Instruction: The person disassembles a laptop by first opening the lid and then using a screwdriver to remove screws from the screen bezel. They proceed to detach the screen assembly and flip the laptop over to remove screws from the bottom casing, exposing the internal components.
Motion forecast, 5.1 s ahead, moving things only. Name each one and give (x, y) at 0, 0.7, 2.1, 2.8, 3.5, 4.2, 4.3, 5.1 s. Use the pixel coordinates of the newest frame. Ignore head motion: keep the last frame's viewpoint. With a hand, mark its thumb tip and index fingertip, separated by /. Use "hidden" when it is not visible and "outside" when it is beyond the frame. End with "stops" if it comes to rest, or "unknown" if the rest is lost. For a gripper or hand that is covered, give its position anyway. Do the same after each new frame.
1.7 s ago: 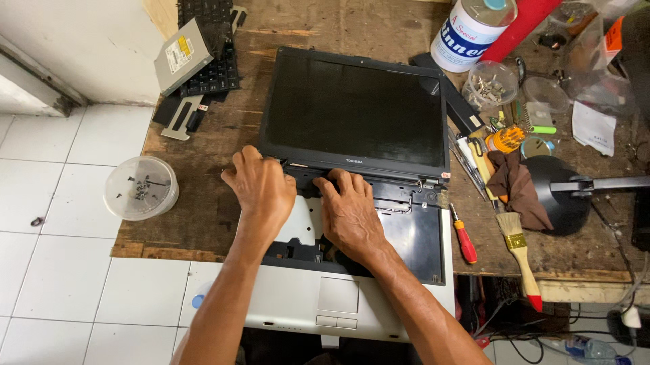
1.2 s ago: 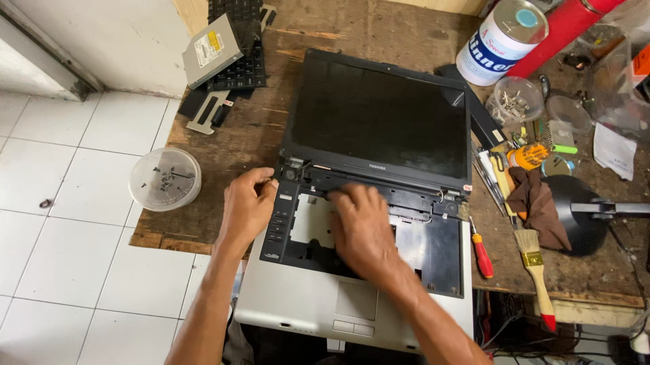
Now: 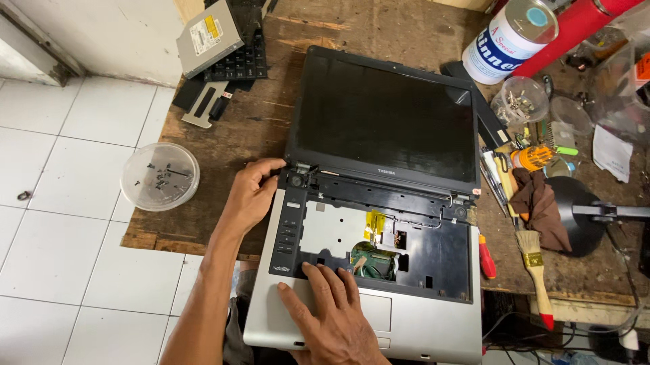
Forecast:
left hand: (274, 177)/(286, 163) (268, 180)/(280, 166) (273, 175)/(282, 164) (276, 171)/(280, 155) (269, 173)/(276, 157) (258, 239)/(263, 223) (256, 276)/(249, 247) (269, 325)/(248, 269)
right hand: (278, 349)/(283, 286) (300, 312)/(287, 293) (472, 207)/(476, 202) (472, 196)/(477, 184) (474, 204)/(479, 190) (473, 312)/(472, 294) (470, 318)/(467, 295) (431, 360)/(473, 300)

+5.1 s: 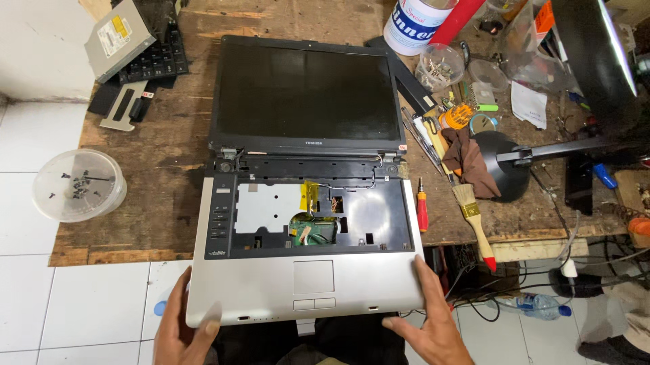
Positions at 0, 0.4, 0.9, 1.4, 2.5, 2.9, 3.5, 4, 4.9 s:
silver and black Toshiba laptop: (312, 177) (308, 177) (308, 163) (309, 167) (309, 172) (309, 176) (309, 174) (309, 175) (317, 173)
left hand: (217, 316)/(193, 267) (230, 328)/(165, 276) (176, 265)/(150, 234) (195, 307)/(164, 260) (214, 316)/(180, 286) (210, 306)/(191, 282) (214, 302)/(196, 277) (214, 304)/(200, 285) (216, 231)/(210, 236)
right hand: (388, 318)/(419, 255) (405, 312)/(433, 258) (439, 271)/(450, 236) (418, 286)/(431, 252) (398, 295)/(435, 260) (401, 295)/(411, 273) (416, 287)/(421, 266) (412, 290)/(414, 257) (457, 235)/(450, 210)

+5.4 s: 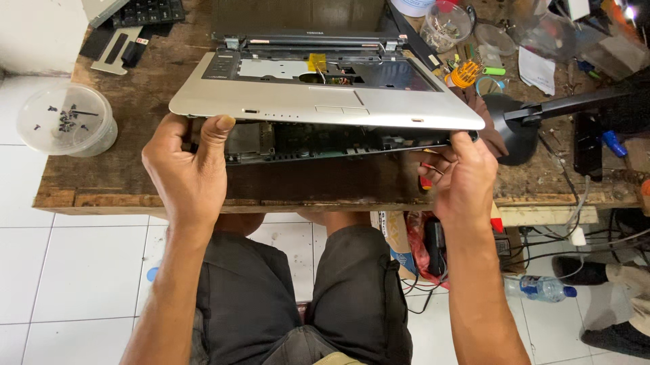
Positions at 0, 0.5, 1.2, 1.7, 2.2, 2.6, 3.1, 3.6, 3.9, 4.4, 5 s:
silver and black Toshiba laptop: (320, 73) (317, 70) (319, 58) (316, 73) (316, 69) (317, 72) (313, 84) (304, 112) (300, 110) (304, 89) (300, 93)
left hand: (224, 113)/(213, 135) (220, 99)/(209, 89) (222, 84)/(213, 101) (242, 130)/(215, 136) (246, 182)/(229, 156) (224, 159)/(200, 141) (227, 163)/(212, 139) (199, 198)/(155, 155) (343, 149)/(352, 118) (357, 124)/(380, 102) (371, 131)/(388, 103)
right hand: (458, 126)/(450, 115) (455, 119)/(447, 109) (461, 113)/(449, 108) (449, 138)/(435, 151) (423, 178)/(435, 172) (441, 167)/(442, 161) (421, 180)/(429, 173) (411, 226)/(408, 231) (405, 220)/(426, 240) (421, 111)/(410, 120) (396, 92)/(395, 100)

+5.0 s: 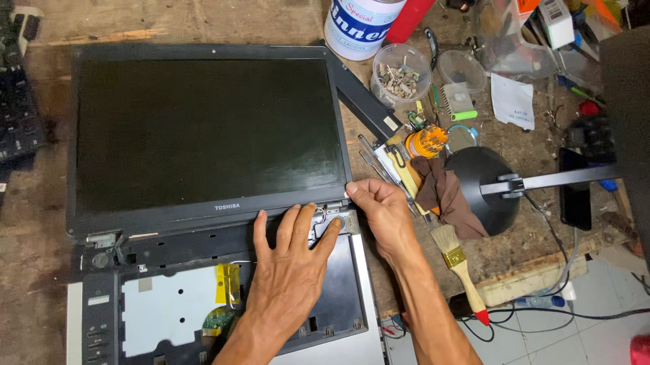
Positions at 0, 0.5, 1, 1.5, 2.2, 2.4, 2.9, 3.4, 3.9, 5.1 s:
silver and black Toshiba laptop: (223, 223) (219, 224) (214, 224) (219, 213) (220, 217) (222, 217) (224, 219) (224, 214) (225, 219) (224, 238)
left hand: (321, 255)/(336, 222) (352, 281)/(331, 230) (350, 279)/(330, 228) (352, 275)/(332, 225) (353, 274)/(333, 225) (354, 273)/(334, 224) (353, 272)/(334, 223) (349, 271)/(332, 230) (348, 307)/(336, 263) outside/(332, 351)
right hand: (348, 186)/(348, 195) (331, 109)/(323, 110) (354, 109)/(347, 110) (342, 104)/(336, 109) (339, 161)/(333, 150) (342, 172)/(335, 163) (345, 172)/(337, 161) (349, 173)/(340, 157) (349, 174)/(340, 158) (342, 179)/(339, 160)

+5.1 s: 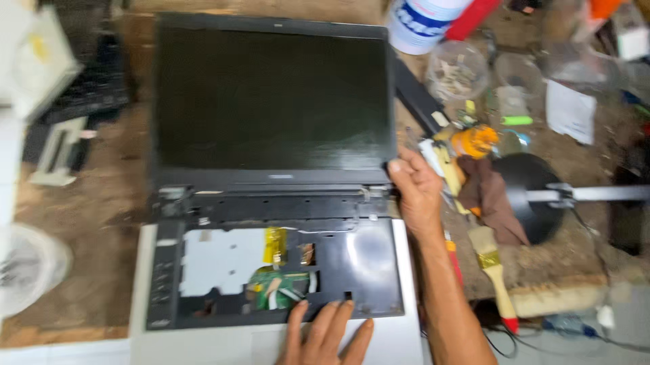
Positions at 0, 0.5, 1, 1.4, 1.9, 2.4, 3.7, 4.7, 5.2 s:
silver and black Toshiba laptop: (279, 205) (283, 208) (294, 203) (281, 212) (273, 223) (271, 223) (273, 207) (267, 212) (267, 198)
left hand: (360, 334)/(370, 322) (375, 343)/(364, 334) outside/(242, 359) outside (116, 340)/(120, 305) (114, 339)/(113, 287) (114, 219)/(128, 204) (96, 353)/(77, 284) (117, 215)/(99, 173)
right hand: (393, 166)/(390, 148) (394, 164)/(395, 146) (395, 161)/(399, 145) (402, 166)/(409, 147) (422, 282)/(407, 254) (422, 270)/(415, 239) (399, 251)/(408, 216) (388, 299)/(405, 245) (405, 259)/(414, 221)

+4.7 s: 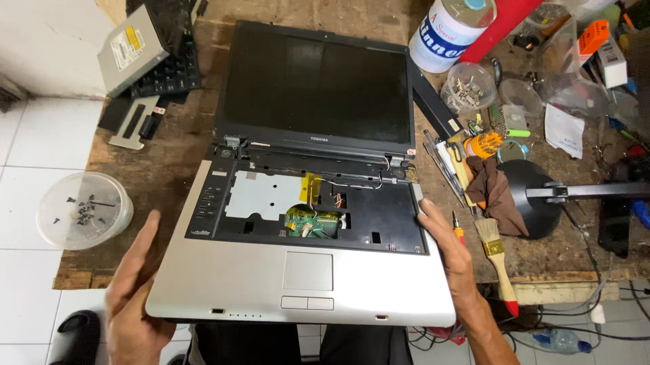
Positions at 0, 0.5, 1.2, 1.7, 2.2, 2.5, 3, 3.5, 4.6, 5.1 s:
silver and black Toshiba laptop: (313, 175) (313, 165) (320, 90) (328, 51) (320, 50) (319, 47) (321, 58) (316, 85) hidden (318, 216)
left hand: (168, 273)/(156, 218) (190, 168)/(181, 133) (198, 100)/(167, 63) (217, 41)/(203, 25) (223, 31)/(207, 34) (225, 25)/(213, 35) (237, 34)/(222, 50) (231, 53)/(215, 67) (312, 169)/(303, 130) (260, 290)/(237, 275)
right hand: (407, 264)/(423, 216) (423, 228)/(432, 195) (440, 153)/(446, 150) (430, 71)/(427, 69) (416, 46)/(422, 62) (412, 42)/(431, 54) (405, 43)/(421, 60) (396, 91)/(410, 101) unknown

